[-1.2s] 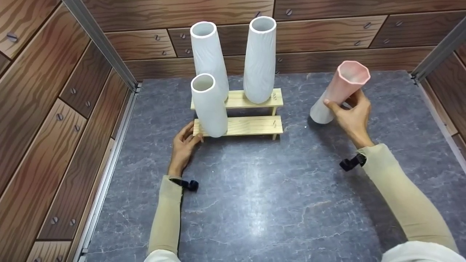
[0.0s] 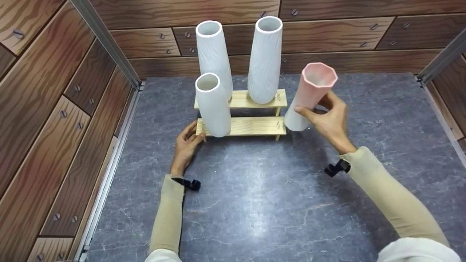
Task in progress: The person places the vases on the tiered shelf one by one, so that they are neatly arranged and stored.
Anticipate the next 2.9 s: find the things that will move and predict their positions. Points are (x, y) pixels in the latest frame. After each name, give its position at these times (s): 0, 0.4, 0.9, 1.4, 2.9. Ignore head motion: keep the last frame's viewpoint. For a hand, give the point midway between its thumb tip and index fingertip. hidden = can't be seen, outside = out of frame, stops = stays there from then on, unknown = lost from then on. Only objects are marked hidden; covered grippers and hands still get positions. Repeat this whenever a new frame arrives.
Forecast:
pink and white faceted vase: (309, 98) (295, 99) (278, 103) (269, 103) (264, 105)
right hand: (307, 105) (295, 107) (280, 110) (271, 110) (266, 112)

